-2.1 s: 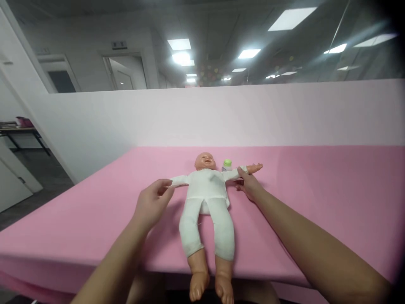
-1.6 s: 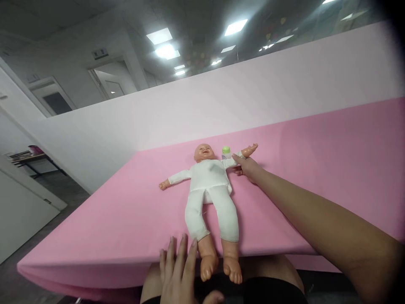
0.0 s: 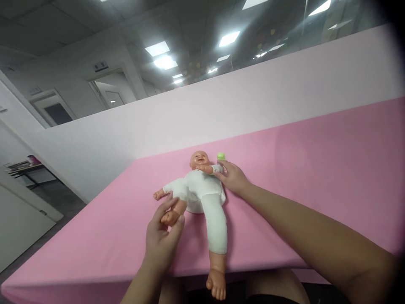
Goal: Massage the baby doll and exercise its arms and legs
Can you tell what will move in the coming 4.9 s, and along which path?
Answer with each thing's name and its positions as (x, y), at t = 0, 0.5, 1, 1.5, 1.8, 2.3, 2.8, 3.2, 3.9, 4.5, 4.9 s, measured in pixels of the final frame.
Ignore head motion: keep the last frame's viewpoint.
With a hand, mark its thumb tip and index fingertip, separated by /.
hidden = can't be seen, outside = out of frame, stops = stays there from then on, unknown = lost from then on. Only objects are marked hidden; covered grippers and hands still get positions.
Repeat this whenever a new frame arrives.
baby doll in white outfit: (204, 187) (202, 197) (202, 198) (201, 197) (202, 196) (203, 197) (202, 198) (201, 199) (203, 197) (202, 197) (200, 200)
left hand: (182, 215)/(176, 200) (165, 297)/(159, 269) (164, 292)/(158, 265) (180, 223)/(177, 206) (187, 211)/(184, 197) (186, 217)/(182, 202) (180, 285)/(171, 259) (176, 274)/(170, 249) (189, 222)/(183, 203) (177, 231)/(170, 213) (173, 279)/(169, 257)
right hand: (215, 172)/(215, 163) (234, 161)/(236, 158) (229, 163)/(235, 159) (206, 193)/(199, 184) (208, 192)/(200, 186) (221, 169)/(221, 166) (237, 171)/(240, 163) (232, 161)/(242, 147) (210, 191)/(202, 184) (224, 168)/(224, 160) unknown

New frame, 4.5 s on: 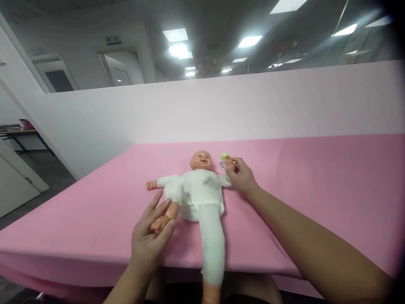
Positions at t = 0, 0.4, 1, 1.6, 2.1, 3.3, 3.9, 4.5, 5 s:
left hand: (173, 221)/(169, 202) (164, 267)/(163, 245) (168, 243)/(167, 222) (187, 208)/(184, 191) (185, 216)/(182, 195) (177, 213)/(175, 194) (185, 209)/(182, 192) (167, 251)/(163, 224) (169, 237)/(164, 214)

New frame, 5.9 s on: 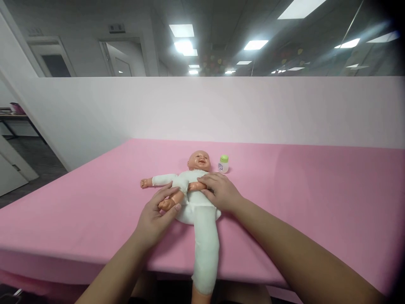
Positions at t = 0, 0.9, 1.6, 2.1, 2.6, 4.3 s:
left hand: (179, 205)/(177, 189) (158, 282)/(158, 254) (176, 213)/(173, 192) (176, 210)/(175, 191) (148, 286)/(149, 256) unknown
right hand: (204, 188)/(197, 180) (235, 176)/(247, 165) (205, 185)/(201, 184) (211, 182)/(207, 174) (242, 170)/(246, 167) (242, 192)/(243, 189)

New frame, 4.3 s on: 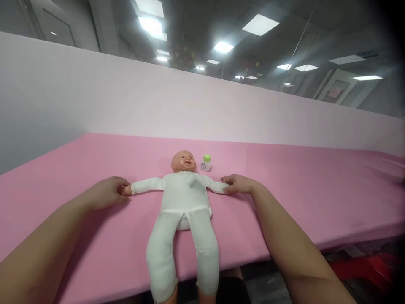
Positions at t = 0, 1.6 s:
right hand: (227, 191)/(227, 188) (232, 208)/(231, 193)

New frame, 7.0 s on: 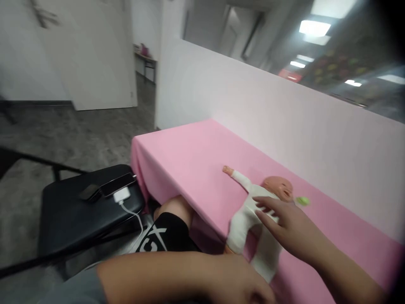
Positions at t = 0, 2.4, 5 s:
left hand: outside outside (239, 175)/(237, 168)
right hand: (261, 210)/(254, 201) (159, 174)/(149, 163) unknown

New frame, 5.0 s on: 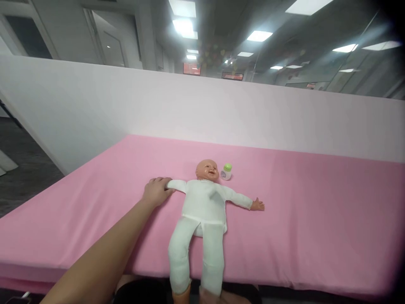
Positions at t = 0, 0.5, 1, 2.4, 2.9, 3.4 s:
baby doll in white outfit: (205, 209) (195, 193) (198, 189) (201, 192) (194, 193) (195, 193)
left hand: (174, 188)/(172, 180) (173, 173)/(169, 172) (170, 170)/(166, 162) (201, 176)/(203, 171) (183, 162)/(185, 158) (195, 170)/(197, 165)

